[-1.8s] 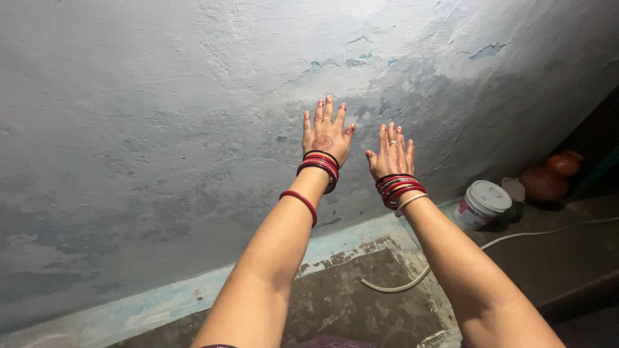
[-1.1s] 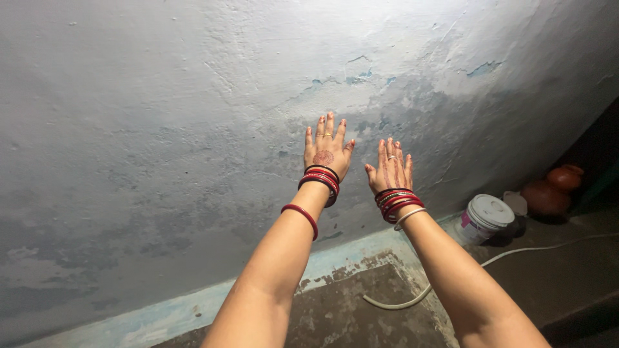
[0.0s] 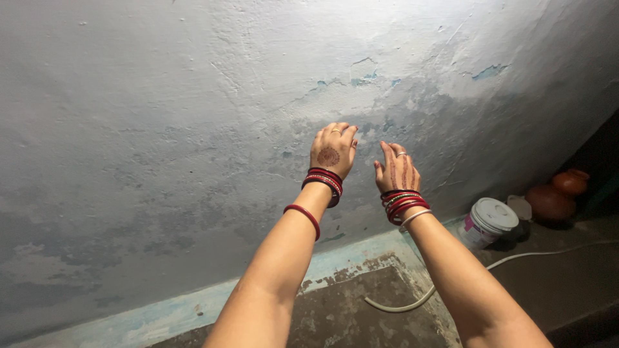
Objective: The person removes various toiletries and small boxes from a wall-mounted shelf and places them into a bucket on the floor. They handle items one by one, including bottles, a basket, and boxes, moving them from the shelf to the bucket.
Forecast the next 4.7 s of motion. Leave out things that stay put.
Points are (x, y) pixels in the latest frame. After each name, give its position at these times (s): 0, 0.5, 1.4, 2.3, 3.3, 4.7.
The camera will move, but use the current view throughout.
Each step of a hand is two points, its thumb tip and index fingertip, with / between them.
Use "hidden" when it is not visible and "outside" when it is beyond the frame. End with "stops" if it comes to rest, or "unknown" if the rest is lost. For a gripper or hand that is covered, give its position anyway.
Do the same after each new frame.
left hand: (355, 141)/(354, 127) (358, 140)/(353, 127) (365, 141)/(353, 129) (374, 146)/(359, 116) (433, 162)/(437, 137) outside
right hand: (377, 164)/(384, 144) (378, 161)/(384, 144) (370, 157)/(379, 142) (382, 162)/(401, 134) (446, 181)/(452, 164) outside

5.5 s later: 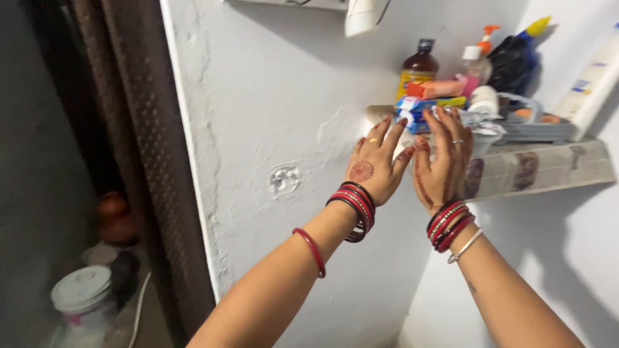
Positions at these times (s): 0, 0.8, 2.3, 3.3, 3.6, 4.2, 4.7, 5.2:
small clear plastic container: (481, 141) (459, 143) (467, 164) (534, 285) outside outside outside outside
bunch of white shampoo sachets: (479, 123) (461, 126) (467, 142) (540, 256) outside outside outside outside
left hand: (410, 152)/(401, 120) (453, 162)/(424, 106) (465, 179)/(447, 133) (538, 301)/(516, 235) outside/(590, 292) outside outside outside
right hand: (418, 137)/(427, 113) (448, 152)/(491, 107) (459, 171)/(488, 130) (522, 289)/(570, 241) outside outside outside outside

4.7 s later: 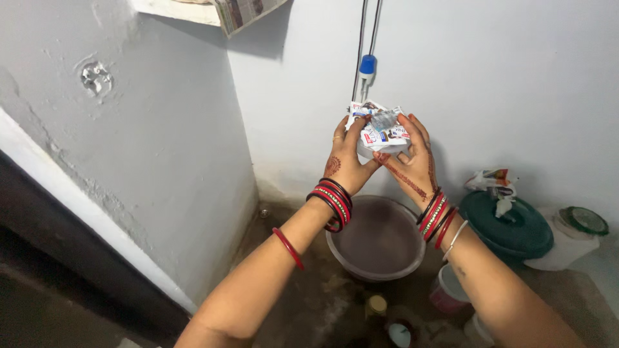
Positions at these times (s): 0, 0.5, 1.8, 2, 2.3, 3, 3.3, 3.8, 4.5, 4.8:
small clear plastic container: (379, 147) (392, 208) (487, 329) outside outside (503, 329) (507, 322) (499, 335) outside outside
bunch of white shampoo sachets: (379, 126) (399, 177) (461, 278) (468, 301) (477, 315) (480, 287) (482, 285) (478, 313) outside outside
left hand: (386, 158)/(364, 116) (399, 213)/(383, 164) (469, 321)/(443, 269) (476, 344)/(449, 292) outside/(459, 306) (487, 330)/(463, 280) (489, 324)/(466, 277) outside/(461, 308) outside outside
right hand: (376, 154)/(398, 115) (391, 205)/(422, 167) (493, 320)/(484, 268) (503, 330)/(490, 289) (497, 333)/(493, 303) (496, 307)/(494, 280) (499, 301)/(494, 276) (491, 328)/(484, 306) outside outside

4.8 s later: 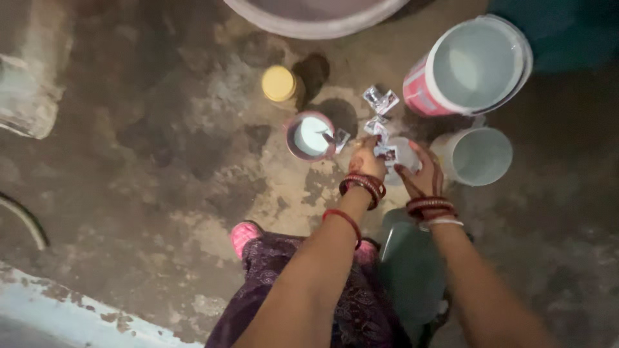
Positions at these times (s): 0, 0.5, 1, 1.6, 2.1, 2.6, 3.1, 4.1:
small clear plastic container: (399, 158) (388, 156) (405, 158) (466, 221) (466, 221) (466, 221) (466, 221) hidden
left hand: (379, 158)/(378, 136) (369, 167)/(370, 141) (369, 177)/(372, 147) (404, 200)/(419, 136) unknown
right hand: (398, 168)/(412, 145) (401, 159)/(405, 139) (404, 174)/(408, 152) (442, 197)/(466, 157) outside unknown

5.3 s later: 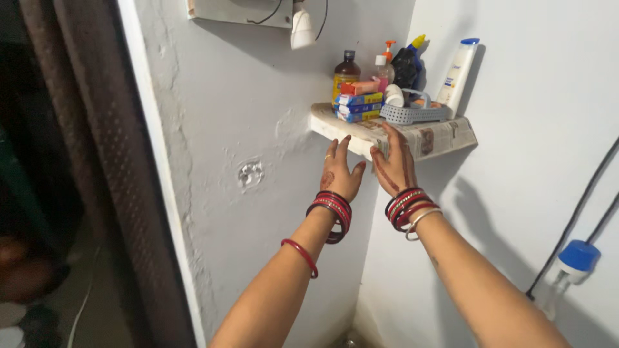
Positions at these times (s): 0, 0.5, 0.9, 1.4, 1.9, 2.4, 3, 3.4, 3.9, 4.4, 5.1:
stack of orange and blue soap packs: (359, 102) (367, 100) (359, 97) (359, 102) (359, 111) (359, 111) (355, 116) (400, 164) (447, 208) (465, 265) (486, 332)
left hand: (363, 165)/(347, 135) (373, 127)/(342, 89) (373, 125)/(336, 86) (359, 125)/(327, 88) (354, 133)/(329, 91) (352, 136)/(335, 91) (350, 147)/(329, 96) (391, 195)/(376, 144) (444, 241)/(429, 183) (461, 300)/(446, 234) outside/(464, 294)
right hand: (373, 148)/(386, 122) (368, 100)/(389, 77) (354, 98)/(382, 79) (356, 99)/(384, 86) (369, 95)/(390, 89) (357, 99)/(375, 92) (357, 111)/(375, 94) (414, 150)/(415, 145) (469, 193)/(463, 188) (486, 250)/(480, 240) (506, 317)/(497, 303)

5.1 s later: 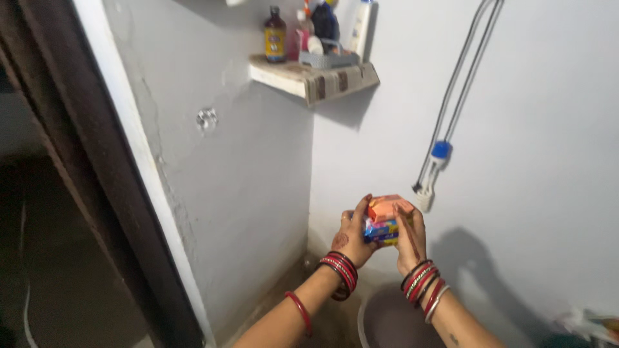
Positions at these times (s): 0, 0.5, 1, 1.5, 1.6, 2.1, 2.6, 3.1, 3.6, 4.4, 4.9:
stack of orange and blue soap packs: (385, 220) (415, 281) outside outside outside outside outside outside outside hidden hidden
left hand: (381, 247)/(368, 195) (409, 311)/(396, 253) outside outside outside outside outside outside outside (433, 329)/(441, 306) (367, 228)/(376, 205)
right hand: (397, 206)/(397, 202) (431, 269)/(430, 263) outside outside outside outside outside outside outside (431, 325)/(437, 306) (372, 224)/(381, 204)

